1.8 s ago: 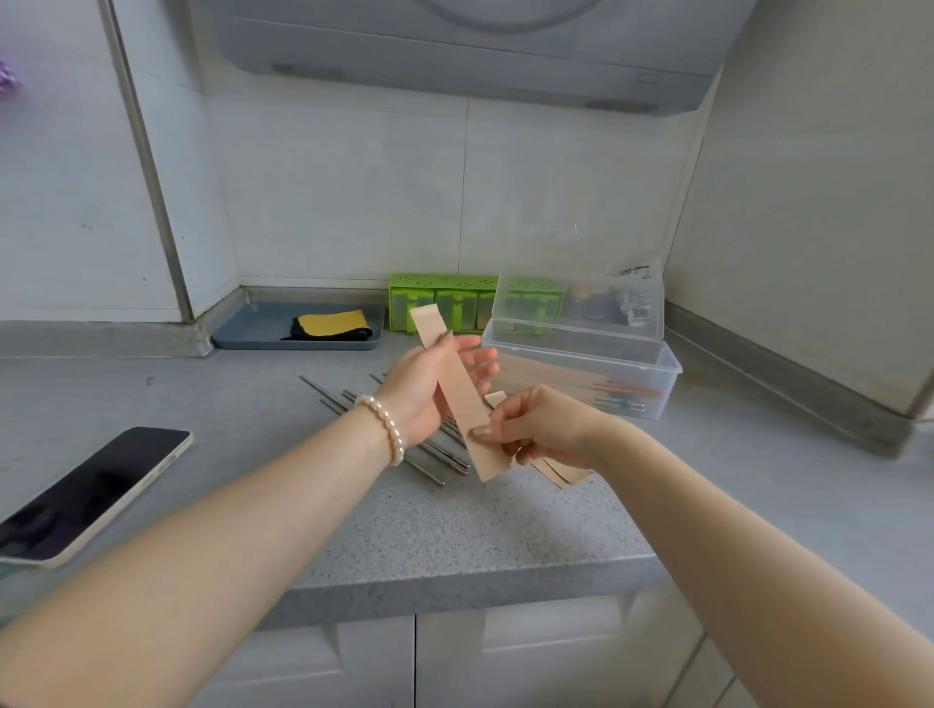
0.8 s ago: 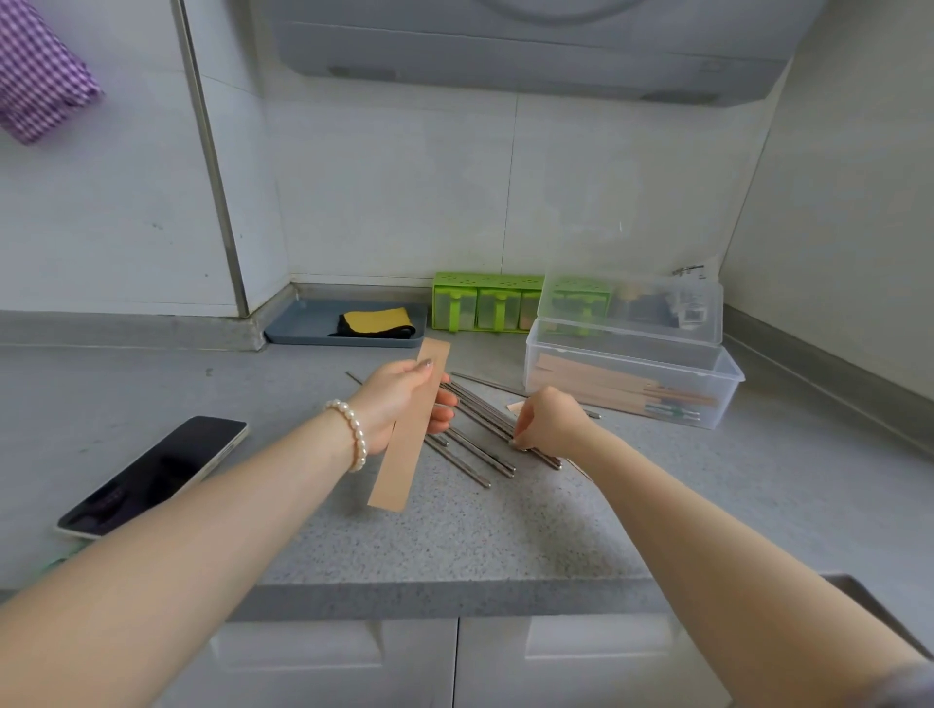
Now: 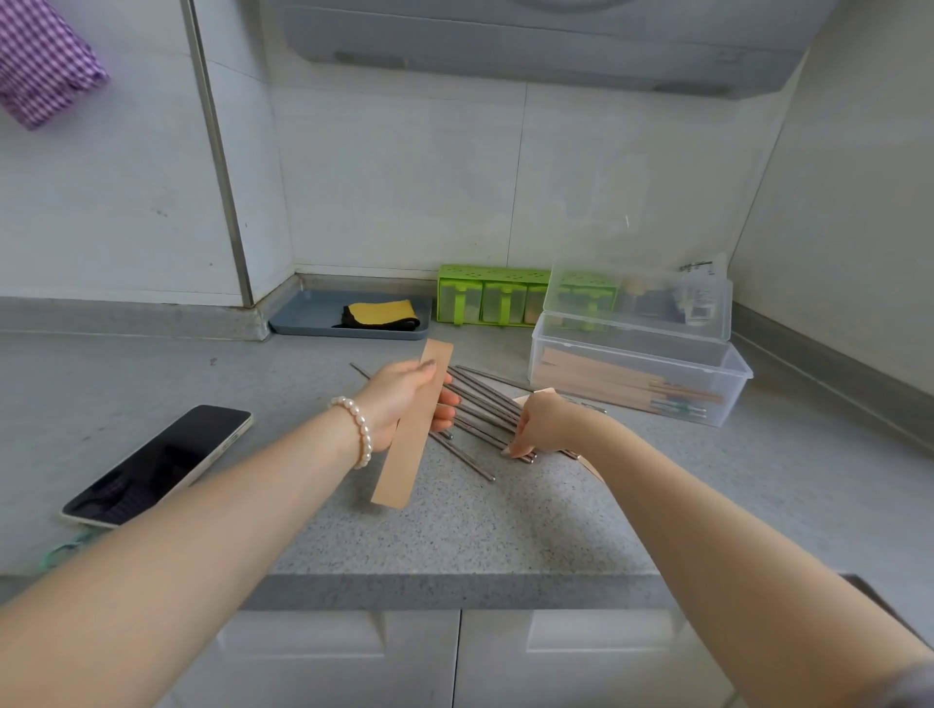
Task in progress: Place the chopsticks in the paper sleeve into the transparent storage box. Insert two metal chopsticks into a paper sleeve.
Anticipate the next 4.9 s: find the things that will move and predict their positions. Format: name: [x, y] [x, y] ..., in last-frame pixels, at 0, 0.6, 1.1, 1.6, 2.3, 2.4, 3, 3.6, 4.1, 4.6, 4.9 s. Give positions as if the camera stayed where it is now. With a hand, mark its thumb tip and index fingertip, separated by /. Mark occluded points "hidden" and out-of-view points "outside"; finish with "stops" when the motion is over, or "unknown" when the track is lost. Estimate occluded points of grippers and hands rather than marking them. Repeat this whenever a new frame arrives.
brown paper sleeve: [413, 425] [440, 442] [467, 457] [482, 458] [485, 462] [495, 465] [489, 467] [505, 463] [505, 403] [539, 355] [541, 362]
metal chopstick: [482, 431] [597, 309] [643, 337] [653, 342] [664, 340] [665, 340] [658, 339] [654, 390] [635, 382] stops
left hand: [438, 364]/[453, 382] [487, 400]/[496, 404] [515, 408]/[527, 400] [524, 393]/[539, 399] [537, 408]/[543, 405] [536, 404]/[546, 404] [523, 392]/[539, 398] [557, 401]/[558, 383] [554, 343]/[544, 326] [570, 360]/[556, 332] [566, 369]/[561, 335]
right hand: [497, 449]/[527, 441] [703, 281]/[687, 296] [754, 269]/[729, 298] [766, 278]/[743, 307] [784, 273]/[760, 304] [785, 269]/[764, 302] [773, 269]/[749, 303] [726, 285]/[709, 315] [559, 335]/[579, 345] [563, 343]/[584, 350] [566, 355]/[576, 360]

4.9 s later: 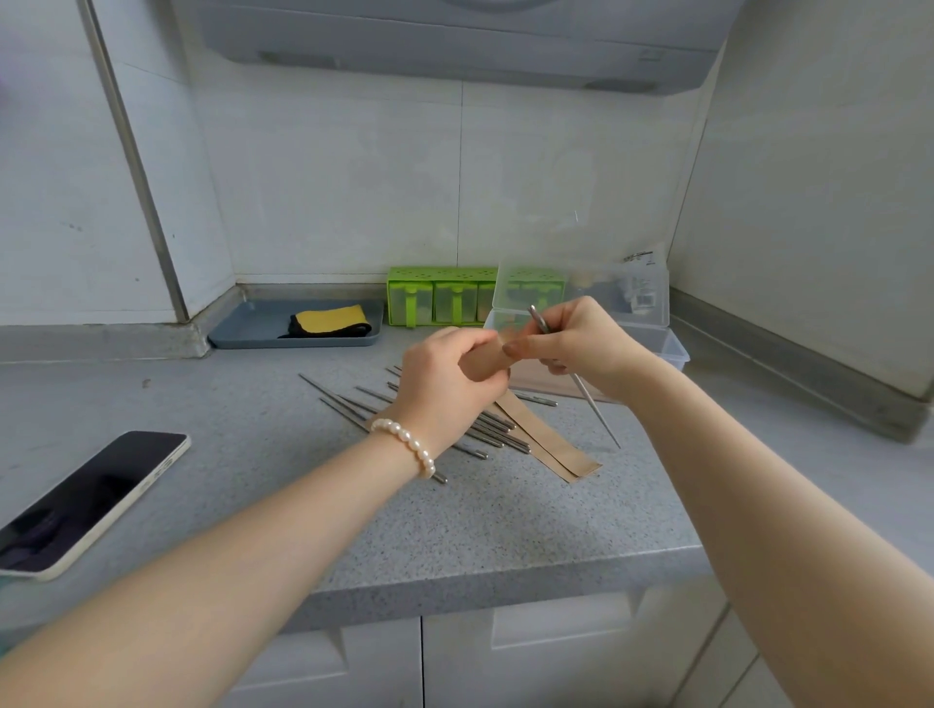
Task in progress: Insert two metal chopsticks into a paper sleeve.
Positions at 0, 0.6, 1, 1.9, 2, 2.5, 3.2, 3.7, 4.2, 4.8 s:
brown paper sleeve: [483, 361] [484, 368] [488, 372] [492, 367] [494, 370] [494, 367] [490, 379] [491, 390] [454, 461] [463, 477]
metal chopstick: [575, 378] [581, 384] [588, 393] [598, 394] [599, 395] [637, 333] [633, 328] [612, 331] [590, 331] [522, 362]
left hand: [507, 366]/[501, 333] [511, 376]/[511, 338] [520, 385]/[516, 340] [518, 377]/[516, 341] [517, 382]/[519, 348] [505, 377]/[502, 333] [505, 384]/[503, 350] [508, 398]/[508, 366] [514, 390]/[523, 384] [506, 385]/[511, 379]
right hand: [507, 351]/[517, 356] [503, 363]/[523, 364] [522, 362]/[531, 367] [518, 368]/[546, 361] [519, 368]/[547, 355] [662, 208]/[645, 260] [755, 255]/[719, 285] [722, 246]/[669, 287] [648, 224]/[627, 294] [505, 310]/[529, 354]

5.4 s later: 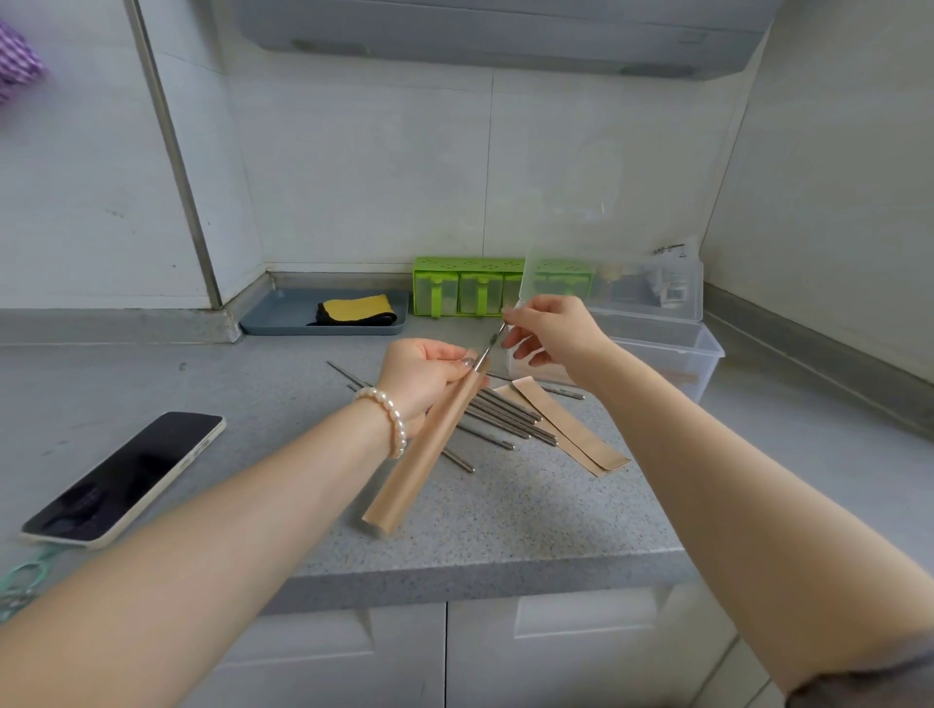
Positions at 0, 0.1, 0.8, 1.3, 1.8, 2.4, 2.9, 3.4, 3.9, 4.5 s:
brown paper sleeve: [425, 453] [421, 448] [426, 454] [473, 449] [468, 456] [482, 465] [483, 461] [476, 465] [635, 294] [569, 357]
metal chopstick: [487, 347] [477, 341] [470, 342] [532, 343] [556, 365] [554, 356] [547, 354] [556, 376] [720, 296] hidden
metal chopstick: [476, 432] [476, 432] [476, 432] [689, 260] [662, 285] [589, 343] [577, 343] [590, 372] [734, 289] hidden
left hand: [471, 370]/[473, 362] [461, 365]/[463, 357] [459, 354]/[469, 365] [532, 387]/[541, 386] [547, 400]/[551, 406] [547, 380]/[566, 403] [529, 370]/[553, 394] [544, 385]/[562, 416] [491, 328]/[492, 343] [486, 395]/[490, 396]
right hand: [505, 310]/[505, 324] [511, 316]/[504, 318] [513, 383]/[516, 403] [777, 207]/[746, 226] [729, 193]/[707, 224] [564, 315]/[569, 330] [588, 278]/[562, 312] [576, 350]/[574, 350] [756, 292]/[758, 289] [615, 320]/[608, 316]

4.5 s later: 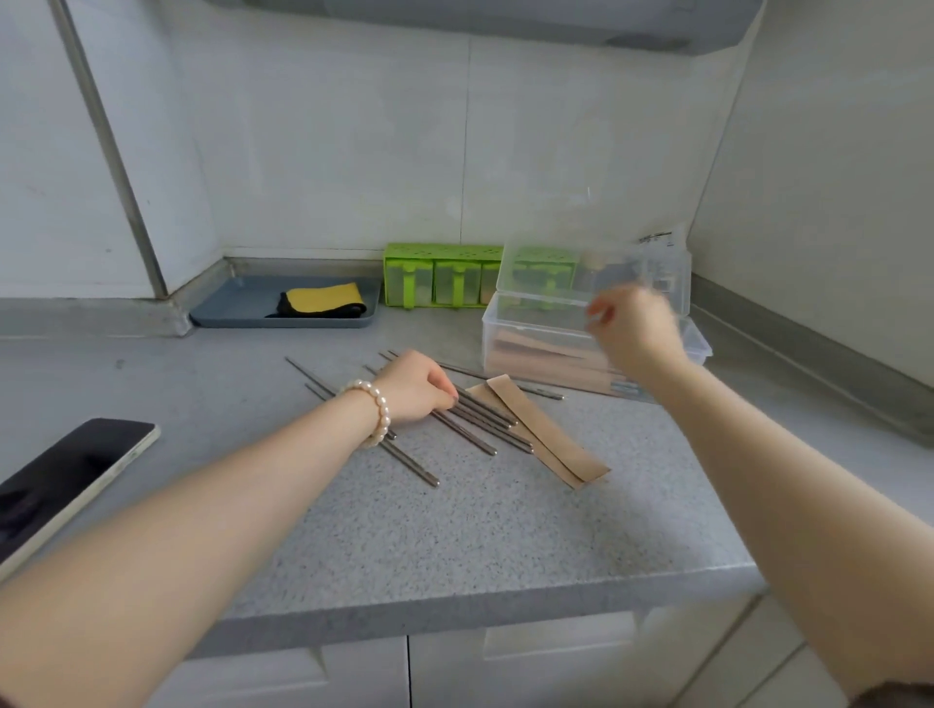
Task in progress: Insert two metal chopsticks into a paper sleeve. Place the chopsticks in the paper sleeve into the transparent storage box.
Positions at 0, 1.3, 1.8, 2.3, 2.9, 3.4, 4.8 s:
brown paper sleeve: [547, 429] [517, 400] [395, 427] [357, 436] [357, 447] [409, 459] [409, 467]
metal chopstick: [455, 426] [455, 426] [455, 426] [455, 426] [476, 357] [594, 288] [572, 289]
left hand: [456, 397]/[461, 398] [484, 371]/[487, 380] [390, 315]/[414, 335] [352, 347]/[376, 352] [388, 356]/[402, 370] [462, 389]/[473, 385] [456, 363]/[479, 393]
right hand: [596, 315]/[590, 311] [504, 394]/[514, 403] [470, 380]/[477, 400] [458, 434]/[472, 431] [512, 344]/[510, 349] [702, 213]/[675, 239] [672, 199]/[641, 235]

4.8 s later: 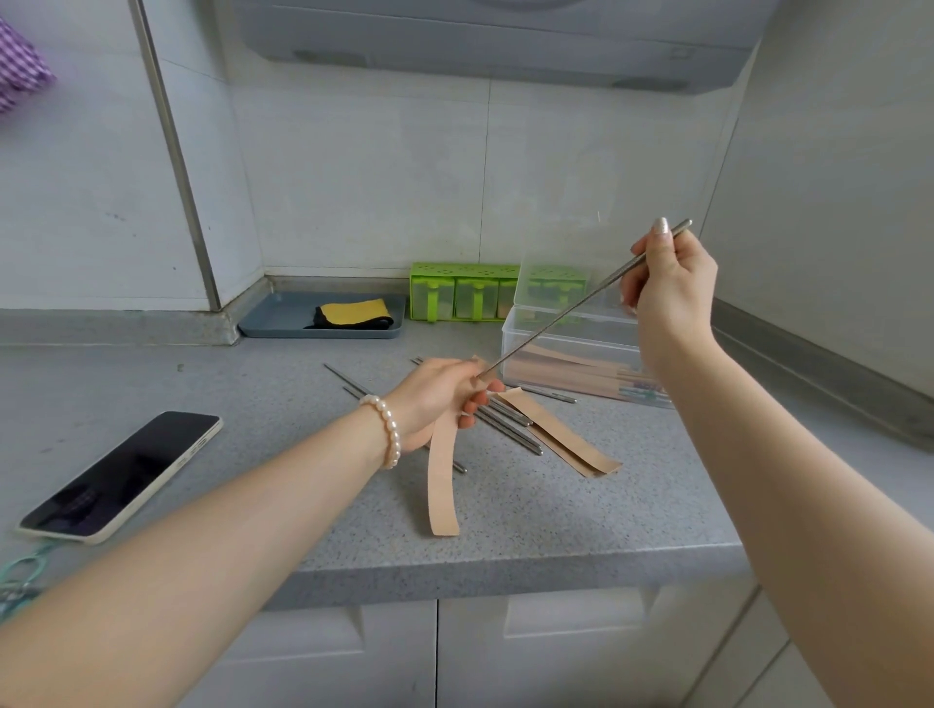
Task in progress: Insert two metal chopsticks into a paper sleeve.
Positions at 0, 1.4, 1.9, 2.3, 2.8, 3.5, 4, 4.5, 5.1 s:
brown paper sleeve: [442, 453] [484, 472] [454, 461] [368, 422] [359, 421] [464, 429] [507, 452] [503, 457] [492, 470]
metal chopstick: [584, 299] [547, 327] [512, 350] [402, 315] [393, 316] [520, 327] [585, 347] [597, 351] [570, 366]
metal chopstick: [350, 382] [350, 382] [350, 382] [350, 382] [388, 401] [651, 242] [696, 263] [624, 327] [588, 364]
left hand: [483, 364]/[502, 391] [522, 366]/[548, 385] [498, 365]/[520, 384] [398, 329]/[417, 351] [391, 333]/[409, 357] [506, 343]/[525, 371] [557, 349]/[586, 395] [564, 364]/[588, 403] [549, 375]/[574, 404]
right hand: [666, 223]/[641, 253] [543, 285]/[578, 274] [522, 285]/[523, 320] [442, 413]/[445, 415] [415, 414]/[428, 417] [772, 179]/[739, 212] [797, 162]/[767, 207] [641, 256]/[641, 288] [580, 331]/[560, 355]

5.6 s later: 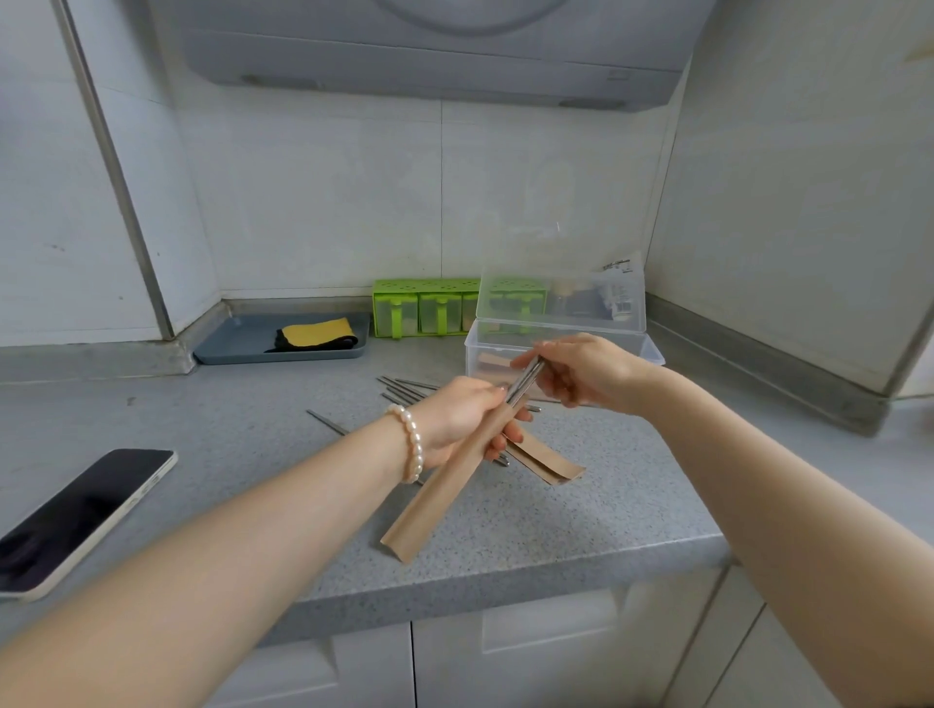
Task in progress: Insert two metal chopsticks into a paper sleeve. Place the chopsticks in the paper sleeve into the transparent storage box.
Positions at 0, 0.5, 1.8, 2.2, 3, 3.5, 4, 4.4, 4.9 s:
brown paper sleeve: [451, 479] [568, 278] [530, 365] stops
metal chopstick: [522, 380] [661, 274] hidden hidden hidden hidden hidden hidden hidden
metal chopstick: [528, 381] [658, 278] hidden hidden hidden hidden hidden hidden hidden
brown paper sleeve: [543, 453] [543, 453] [543, 453] [519, 435] [503, 398] [384, 434] [372, 446] [362, 453] [378, 459]
metal chopstick: hidden [455, 387] [455, 387] [455, 387] [455, 387] [455, 387] [455, 387] [431, 386] [452, 389]
left hand: [505, 390]/[527, 420] [413, 289]/[425, 295] [464, 416]/[470, 419] [463, 424]/[467, 426] [484, 355]/[491, 359] [392, 353]/[402, 369] [395, 374]/[402, 386] [385, 385]/[395, 394] [400, 390]/[410, 401]
right hand: [535, 342]/[514, 373] [697, 270]/[672, 274] [528, 446]/[543, 434] [525, 455]/[544, 440] [509, 415]/[526, 413] [497, 409]/[497, 411] [505, 394]/[503, 394] [501, 414]/[498, 409] [516, 402]/[519, 408]

